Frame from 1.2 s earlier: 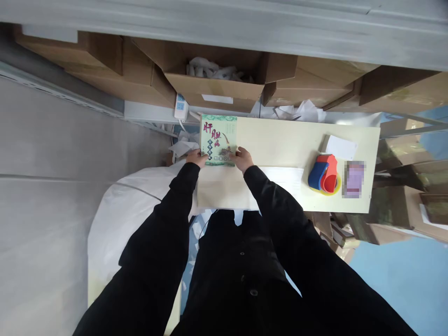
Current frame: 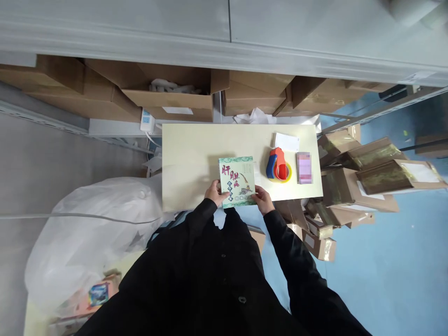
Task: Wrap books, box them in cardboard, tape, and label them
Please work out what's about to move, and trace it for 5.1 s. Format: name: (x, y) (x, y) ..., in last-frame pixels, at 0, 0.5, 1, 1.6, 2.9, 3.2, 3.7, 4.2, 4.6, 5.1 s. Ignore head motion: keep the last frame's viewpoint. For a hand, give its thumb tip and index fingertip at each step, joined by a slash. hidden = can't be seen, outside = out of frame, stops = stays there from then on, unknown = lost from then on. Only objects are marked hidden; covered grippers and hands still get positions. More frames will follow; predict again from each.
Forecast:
green-covered book: (237, 181) (242, 180) (243, 178) (251, 169) (214, 170) (214, 171) (214, 170) (211, 176) (208, 173) (179, 141)
translucent foam wrapping strip: (206, 182) (206, 182) (210, 183) (214, 179) (210, 183) (214, 184) (219, 178) (215, 184) (213, 182) (188, 151)
left hand: (229, 193)/(221, 182) (233, 191)/(226, 180) (238, 204)/(234, 185) (251, 196)/(243, 174) (205, 184)/(203, 171) (207, 186)/(203, 175) (200, 181)/(204, 179) (205, 190)/(198, 182) (200, 187)/(196, 177) (171, 160)/(170, 150)
right hand: (251, 196)/(250, 187) (255, 193)/(255, 183) (248, 188)/(254, 179) (256, 181)/(260, 177) (227, 182)/(233, 173) (227, 178)/(230, 175) (206, 187)/(210, 178) (227, 188)/(230, 179) (226, 186)/(225, 176) (201, 160)/(201, 149)

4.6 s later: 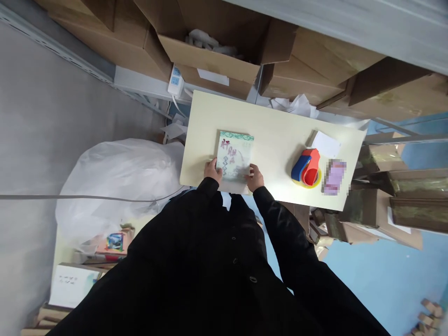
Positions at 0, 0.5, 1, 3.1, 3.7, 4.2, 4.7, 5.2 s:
green-covered book: (234, 159) (215, 118) (212, 119) (210, 106) stops
translucent foam wrapping strip: (233, 168) (213, 127) (210, 132) hidden hidden hidden hidden hidden
cardboard box with white labels: hidden hidden hidden outside outside hidden hidden (261, 311)
white foam scrap: hidden hidden hidden outside outside hidden hidden (260, 315)
left hand: (220, 170)/(217, 158) (196, 135)/(196, 123) (190, 147)/(184, 139) outside outside unknown
right hand: (246, 175)/(248, 164) (227, 141)/(229, 130) (231, 148)/(240, 137) outside outside unknown

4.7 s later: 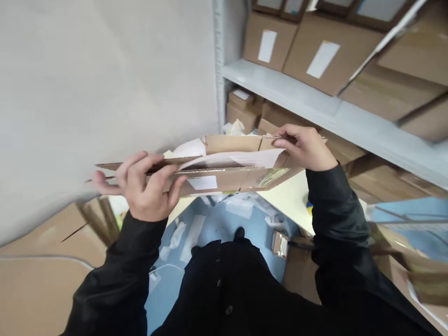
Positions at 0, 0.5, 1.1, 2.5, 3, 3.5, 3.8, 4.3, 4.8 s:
cardboard box with white labels: (217, 168) (299, 155) (291, 144) (296, 163) (305, 145) (295, 166) (292, 166) (294, 168) (298, 170)
white foam scrap: (221, 159) (298, 158) (278, 163) (293, 180) (315, 167) (301, 186) (297, 186) (295, 188) (296, 190)
left hand: (183, 178)/(172, 170) (275, 144)/(268, 144) (273, 138)/(266, 137) (276, 154)/(270, 139) (270, 130)/(267, 129) (266, 148)/(264, 147) (264, 151)/(261, 149) (273, 159)/(272, 157) (279, 168)/(273, 169)
right hand: (273, 141)/(270, 139) (335, 157)/(335, 154) (326, 153)/(324, 152) (323, 190)/(310, 187) (347, 179)/(331, 170) (328, 197)/(316, 191) (317, 200)/(310, 191) (308, 198)/(303, 197) (309, 201)/(303, 196)

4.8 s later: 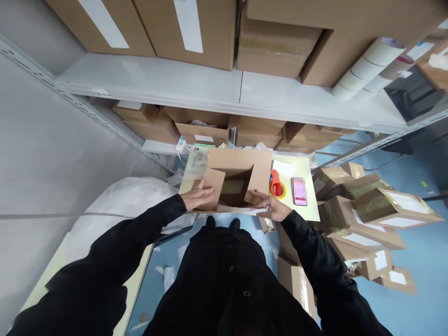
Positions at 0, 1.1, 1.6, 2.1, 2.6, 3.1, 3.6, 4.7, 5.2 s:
cardboard box with white labels: (234, 183) (234, 182) (232, 189) (232, 189) (233, 188) (234, 189) (233, 188) (230, 191) (220, 195)
red and blue tape dispenser: (277, 185) (277, 185) (277, 185) (277, 185) (277, 185) (277, 185) (277, 185) (275, 160) (242, 183)
left hand: (212, 196)/(212, 190) (222, 214)/(217, 188) (220, 211)/(222, 191) (223, 214)/(220, 181) (229, 214)/(218, 180) (224, 210)/(215, 180) (226, 206)/(214, 176) (230, 216)/(228, 186) (216, 182)/(212, 171)
right hand: (258, 215)/(251, 211) (258, 159)/(267, 147) (261, 186)/(258, 178) (258, 193)/(256, 177) (245, 199)/(250, 181) (245, 198)/(250, 181) (245, 198)/(250, 181) (281, 165)/(284, 174) (244, 178)/(255, 185)

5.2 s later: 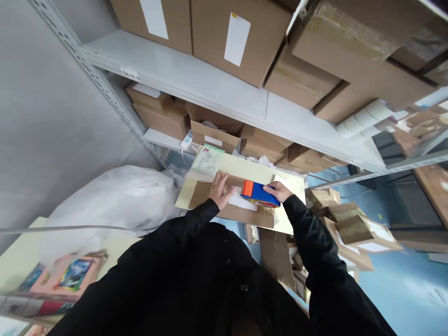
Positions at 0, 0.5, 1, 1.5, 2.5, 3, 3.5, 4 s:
red and blue tape dispenser: (260, 193) (261, 195) (263, 195) (265, 197) (297, 212) (308, 218) (291, 206) (292, 205)
left hand: (233, 188)/(228, 176) (241, 190)/(242, 197) (203, 190)/(203, 195) (233, 216)/(229, 186) (245, 225)/(238, 188) (274, 234)/(275, 204) (281, 237)/(278, 211) (241, 225)/(235, 190)
right hand: (262, 189)/(268, 196) (264, 192)/(270, 199) (264, 191)/(270, 198) (263, 192)/(270, 199) (290, 209)/(295, 218) (300, 216)/(303, 221) (281, 206)/(284, 210) (283, 217)/(284, 213)

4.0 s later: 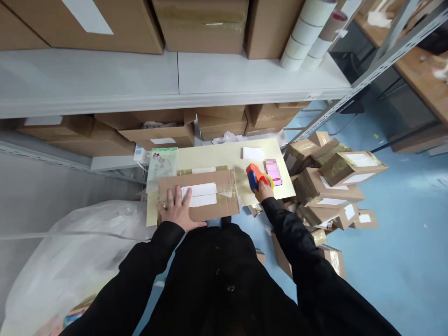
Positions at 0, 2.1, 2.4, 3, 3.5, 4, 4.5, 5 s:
cardboard box with white labels: (198, 195) (195, 178) (189, 189) (200, 181) (192, 192) (193, 195) (199, 185) (204, 177)
red and blue tape dispenser: (258, 177) (239, 191) stops
white foam scrap: hidden hidden (182, 177) (196, 186) (187, 193) (185, 191) (193, 189) (199, 179)
left hand: (205, 223)/(188, 190) (172, 205)/(162, 181) (173, 197)/(157, 167) unknown
right hand: (257, 191)/(259, 185) (227, 194)/(234, 172) (229, 165)/(232, 167) (228, 169)/(242, 151) (210, 214)/(212, 198) (192, 226)/(192, 203) (227, 206)/(243, 184) (184, 213)/(179, 188)

